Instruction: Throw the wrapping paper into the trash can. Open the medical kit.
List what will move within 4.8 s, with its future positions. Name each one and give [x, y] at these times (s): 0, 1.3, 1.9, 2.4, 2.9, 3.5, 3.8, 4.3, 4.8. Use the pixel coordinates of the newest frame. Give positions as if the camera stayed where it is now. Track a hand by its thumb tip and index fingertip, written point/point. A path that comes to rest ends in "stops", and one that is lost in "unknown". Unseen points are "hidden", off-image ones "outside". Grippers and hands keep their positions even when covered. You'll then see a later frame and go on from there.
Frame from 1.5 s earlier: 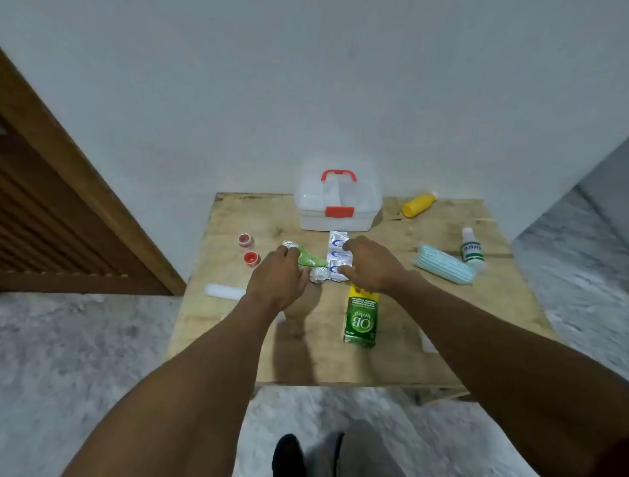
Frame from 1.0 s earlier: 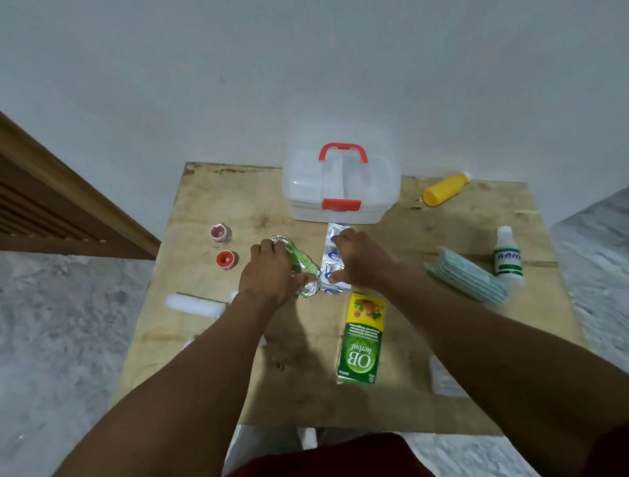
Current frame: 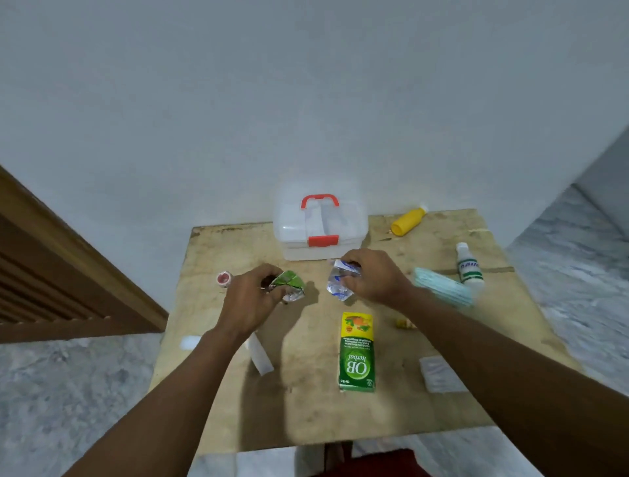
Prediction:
green and silver foil wrapper: [288, 285] outside [615, 346] [512, 367] hidden hidden hidden hidden hidden
silver and blue foil wrapper: [341, 279] outside outside [530, 370] [582, 371] hidden hidden hidden hidden
left hand: [288, 291]/[285, 281] outside [616, 347]/[607, 339] [512, 367]/[504, 359] [573, 355]/[556, 343] outside outside [400, 366]/[355, 332] [298, 226]/[283, 205]
right hand: [345, 280]/[343, 272] outside outside [532, 374]/[522, 365] [589, 356]/[574, 342] outside outside [469, 301]/[458, 261] [340, 233]/[344, 222]

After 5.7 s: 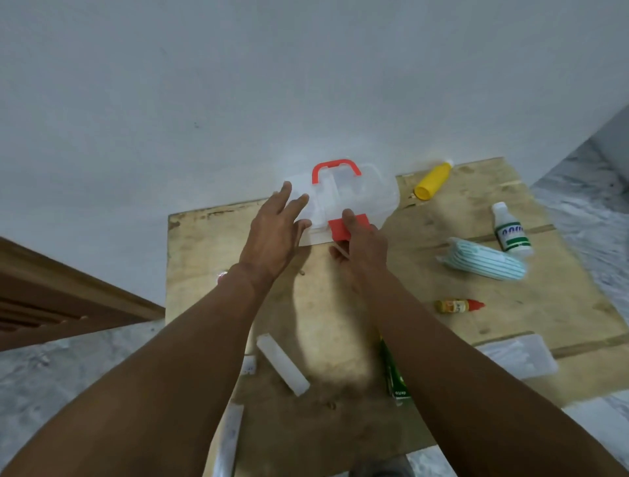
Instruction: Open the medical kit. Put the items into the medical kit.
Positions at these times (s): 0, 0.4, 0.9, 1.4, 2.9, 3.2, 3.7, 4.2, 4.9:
clear medical kit box with red handle: [340, 202] [341, 203] [336, 203] [335, 216] [331, 217] [334, 208] [336, 204] [337, 209] [336, 216]
left hand: [303, 225]/[299, 204] [303, 228]/[300, 206] [312, 220]/[293, 191] [323, 241]/[293, 211] [334, 240]/[287, 211] [329, 233]/[279, 208] [334, 237]/[283, 212] [339, 242]/[291, 213] [336, 246]/[274, 215]
right hand: [345, 211]/[347, 222] [351, 213]/[361, 214] [356, 211]/[363, 204] [359, 226]/[365, 220] [363, 198]/[365, 193] [370, 161]/[371, 155] [368, 100]/[358, 96] [355, 115]/[353, 86] [394, 267]/[403, 249]

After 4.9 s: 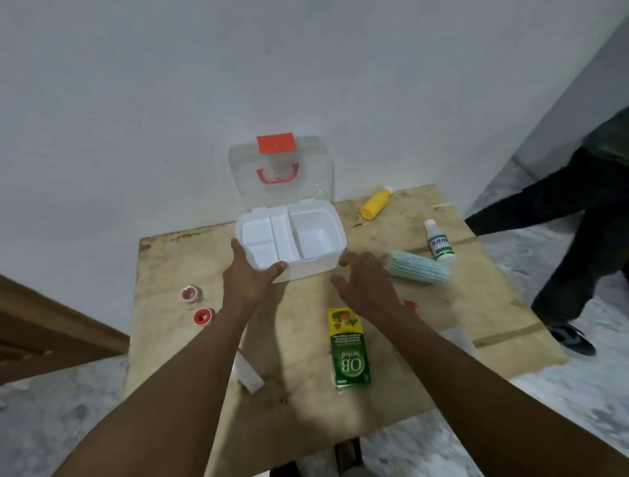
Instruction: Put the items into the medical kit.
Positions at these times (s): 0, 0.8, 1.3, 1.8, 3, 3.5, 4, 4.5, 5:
green and yellow OB Herbal carton: [348, 347] [344, 317] [317, 218] [319, 233] [297, 241] [298, 239] [307, 238] stops
pack of teal face masks: [419, 268] [419, 268] [419, 268] [419, 268] [419, 268] [419, 268] [419, 268] [409, 267] [392, 246]
left hand: [284, 260]/[232, 236] [285, 271]/[234, 248] [286, 267]/[238, 241] [284, 261]/[235, 238] [288, 261]/[242, 241] [293, 266]/[252, 239] [290, 273]/[250, 235] [300, 265]/[253, 229] [299, 265]/[256, 230]
right hand: [331, 275]/[340, 261] [326, 307]/[347, 270] [319, 233]/[328, 204] [335, 227]/[333, 209] [292, 246]/[302, 228] [296, 240]/[306, 225] [384, 262]/[390, 243] [420, 282]/[415, 258] [397, 266]/[404, 242]

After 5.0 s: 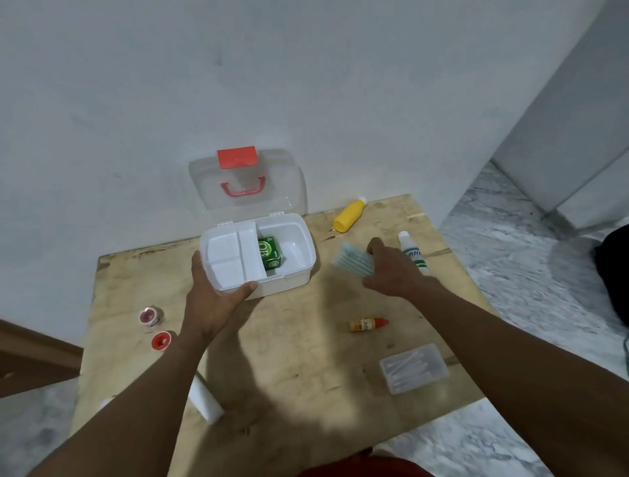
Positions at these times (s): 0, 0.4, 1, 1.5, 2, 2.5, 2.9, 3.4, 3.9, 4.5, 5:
pack of teal face masks: [356, 261] [305, 247] [273, 262] [271, 269] [285, 265] [298, 262] stops
clear case of cotton swabs: [414, 369] [414, 369] [414, 369] [414, 369] [414, 369] [414, 369] [414, 369] [414, 369] [414, 369] [399, 367] [439, 320]
left hand: [257, 282]/[213, 246] [250, 287]/[204, 249] [250, 282]/[208, 245] [250, 279]/[208, 242] [259, 279]/[218, 245] [276, 270]/[229, 235] [281, 275]/[237, 238] [290, 271]/[248, 237] [283, 271]/[238, 239] [281, 274]/[230, 244] [279, 281]/[231, 246]
right hand: [363, 281]/[370, 255] [327, 264]/[336, 241] [286, 258]/[280, 244] [272, 274]/[276, 263] [272, 272]/[278, 266] [327, 240]/[330, 236] [387, 251]/[387, 247] [399, 240]/[401, 234] [408, 273]/[409, 263] [402, 359]/[409, 347] [399, 332]/[415, 311]

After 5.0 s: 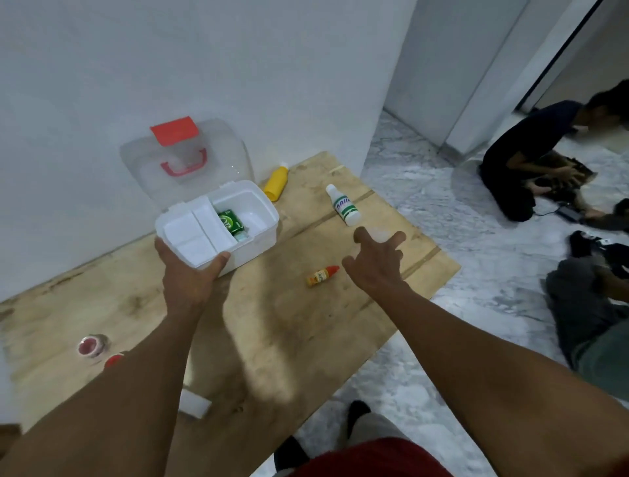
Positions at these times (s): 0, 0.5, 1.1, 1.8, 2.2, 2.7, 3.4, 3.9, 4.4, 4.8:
clear case of cotton swabs: [378, 239] [239, 198] [225, 211] stops
white bottle with green label: [343, 205] [343, 205] [343, 205] [343, 205] [343, 205] [343, 205] [345, 209] [323, 195] [260, 177] [245, 196]
left hand: [226, 253]/[161, 235] [229, 247]/[170, 224] [228, 239]/[171, 218] [226, 239]/[172, 218] [225, 243]/[169, 224] [223, 246]/[161, 228] [234, 236]/[182, 219] [237, 246]/[168, 234] [235, 245]/[179, 220] [231, 242]/[172, 212]
right hand: [350, 260]/[358, 238] [263, 212]/[248, 182] [234, 215]/[216, 199] [221, 212]/[224, 205] [236, 205]/[236, 199] [300, 194]/[309, 187] [332, 193]/[329, 178] [313, 187]/[307, 167] [251, 180]/[256, 146] [243, 200]/[236, 176]

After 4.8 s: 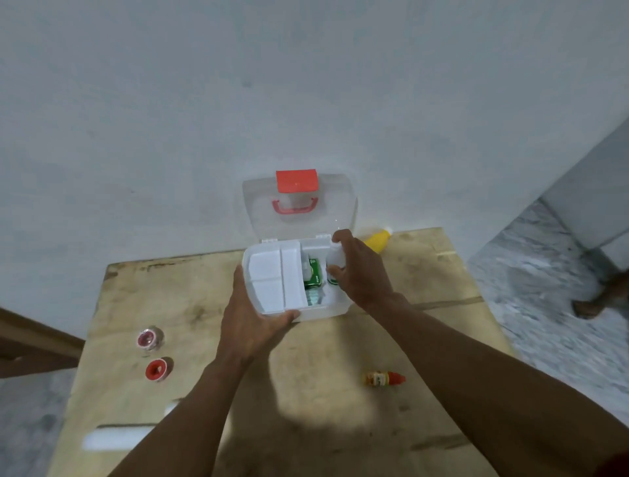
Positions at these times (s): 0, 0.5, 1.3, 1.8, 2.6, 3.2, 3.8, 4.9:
yellow bottle with white cap: [377, 241] [377, 241] [377, 241] [369, 249] [352, 266] [341, 268] [340, 277] [340, 277]
small orange bottle with red cap: [384, 379] [384, 379] [384, 379] [384, 379] [384, 379] [384, 379] [384, 379] [332, 271]
left hand: [301, 313]/[261, 261] [304, 306]/[264, 261] [302, 312]/[259, 263] [312, 302]/[266, 254] [301, 310]/[257, 263] [300, 303]/[257, 257] [296, 300]/[255, 257] [298, 305]/[257, 259]
right hand: [331, 268]/[335, 242] [333, 261]/[340, 244] [376, 250]/[391, 242] [375, 232]/[392, 229] [349, 263]/[367, 237] [342, 278]/[345, 253] [353, 300]/[359, 279] [331, 273]/[333, 258]

